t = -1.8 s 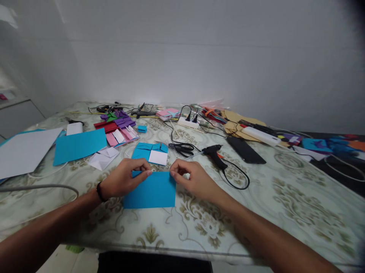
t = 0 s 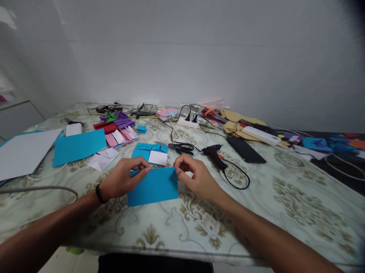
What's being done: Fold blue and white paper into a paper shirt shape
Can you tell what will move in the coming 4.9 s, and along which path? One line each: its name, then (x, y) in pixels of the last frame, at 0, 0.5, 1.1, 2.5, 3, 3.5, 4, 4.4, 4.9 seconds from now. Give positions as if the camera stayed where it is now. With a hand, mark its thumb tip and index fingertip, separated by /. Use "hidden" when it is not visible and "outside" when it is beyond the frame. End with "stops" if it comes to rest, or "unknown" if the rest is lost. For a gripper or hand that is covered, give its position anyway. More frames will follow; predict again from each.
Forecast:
folded blue paper sheet: (152, 187) (156, 195) (158, 202) (151, 198) (156, 204) (155, 203) (152, 192) (150, 201) (156, 200)
left hand: (149, 168)/(147, 174) (152, 176)/(152, 180) (152, 181)/(154, 185) (150, 177)/(150, 181) (154, 183)/(155, 187) (154, 182)/(154, 187) (149, 172)/(147, 178) (151, 179)/(150, 183) (151, 179)/(151, 183)
right hand: (176, 170)/(177, 171) (174, 175)/(175, 176) (171, 182)/(171, 183) (169, 178)/(168, 177) (164, 186)/(163, 188) (167, 184)/(167, 186) (171, 173)/(172, 176) (169, 178)/(169, 182) (172, 181)/(172, 183)

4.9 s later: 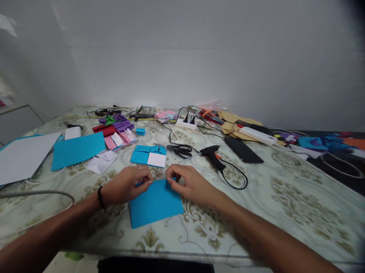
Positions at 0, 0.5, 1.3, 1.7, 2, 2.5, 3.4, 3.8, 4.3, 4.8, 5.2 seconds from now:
folded blue paper sheet: (155, 202) (157, 203) (156, 200) (162, 196) (165, 196) (168, 195) (163, 207) (163, 208) (164, 214) (165, 216) (162, 214)
right hand: (171, 182)/(170, 184) (169, 185)/(169, 187) (168, 182)/(169, 185) (170, 179)/(170, 182) (171, 179)/(171, 182) (170, 180)/(171, 182) (169, 186)/(169, 188) (169, 187)/(169, 190) (169, 193)/(169, 195) stops

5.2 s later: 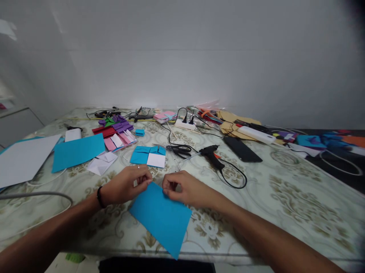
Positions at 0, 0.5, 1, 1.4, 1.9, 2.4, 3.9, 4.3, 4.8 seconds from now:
folded blue paper sheet: (162, 214) (155, 206) (147, 193) (146, 192) (147, 192) (148, 190) (154, 199) (155, 205) (153, 195)
left hand: (150, 179)/(148, 185) (146, 171)/(145, 177) (139, 160)/(138, 166) (138, 160)/(138, 165) (141, 162)/(140, 166) (142, 162)/(142, 165) (147, 169)/(148, 173) (151, 179)/(151, 182) (147, 172)/(144, 177)
right hand: (166, 192)/(167, 195) (167, 192)/(167, 194) (168, 191)/(168, 194) (167, 192)/(167, 195) (167, 191)/(167, 194) (166, 189)/(167, 191) (167, 188)/(167, 190) (167, 189)/(167, 191) (170, 182)/(171, 185)

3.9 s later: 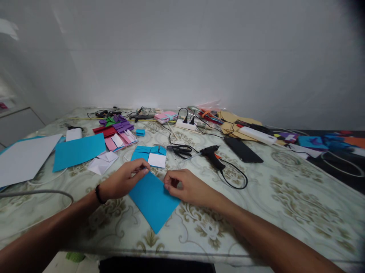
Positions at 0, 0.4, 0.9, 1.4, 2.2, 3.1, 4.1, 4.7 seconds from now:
folded blue paper sheet: (155, 199) (155, 205) (154, 195) (155, 200) (150, 198) (157, 193) (163, 198) (153, 186)
left hand: (148, 169)/(148, 173) (151, 179)/(151, 182) (147, 172)/(145, 177) (150, 179)/(148, 184) (148, 177)/(146, 183) (148, 176)/(147, 181) (149, 176)/(147, 181) (140, 165)/(138, 170)
right hand: (167, 188)/(167, 191) (168, 189)/(168, 191) (170, 182)/(171, 185) (169, 182)/(170, 185) (168, 182)/(170, 185) (170, 179)/(171, 182) (168, 181)/(169, 184) (171, 174)/(172, 178)

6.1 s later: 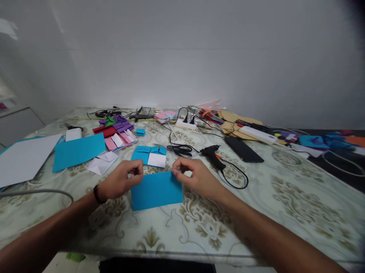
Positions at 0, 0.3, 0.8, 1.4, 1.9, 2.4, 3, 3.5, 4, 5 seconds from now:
folded blue paper sheet: (156, 190) (159, 190) (160, 191) (165, 191) (165, 185) (163, 186) (165, 195) (160, 192) (156, 195) (151, 193)
left hand: (142, 176)/(139, 180) (148, 176)/(144, 180) (149, 174)/(146, 179) (150, 175)/(146, 180) (145, 169)/(142, 174) (145, 167)/(141, 172) (147, 171)/(144, 176) (145, 171)/(142, 175) (146, 177)/(143, 181) (147, 175)/(144, 180)
right hand: (174, 172)/(174, 176) (172, 174)/(173, 177) (169, 175)/(170, 179) (172, 173)/(172, 177) (174, 170)/(174, 172) (173, 172)/(173, 175) (169, 178)/(170, 181) stops

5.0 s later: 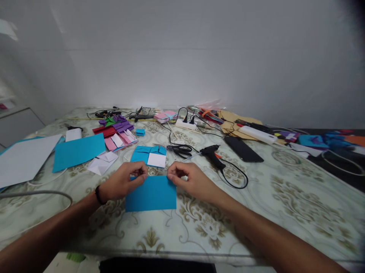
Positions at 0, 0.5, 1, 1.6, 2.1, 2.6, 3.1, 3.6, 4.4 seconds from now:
folded blue paper sheet: (151, 193) (150, 195) (151, 189) (150, 167) (152, 171) (156, 182) (153, 185) (152, 201) (154, 217)
left hand: (147, 175)/(144, 180) (147, 176)/(144, 181) (148, 173)/(144, 178) (138, 156)/(136, 160) (141, 160)/(139, 164) (146, 164)/(150, 156) (148, 167)/(150, 159) (151, 178)/(152, 179) (156, 192)/(156, 197)
right hand: (168, 176)/(170, 180) (167, 177)/(169, 181) (168, 174)/(170, 179) (170, 166)/(174, 176) (170, 169)/(178, 178) (171, 165)/(181, 175) (169, 166)/(179, 177) (164, 179)/(169, 183) (166, 194)/(164, 193)

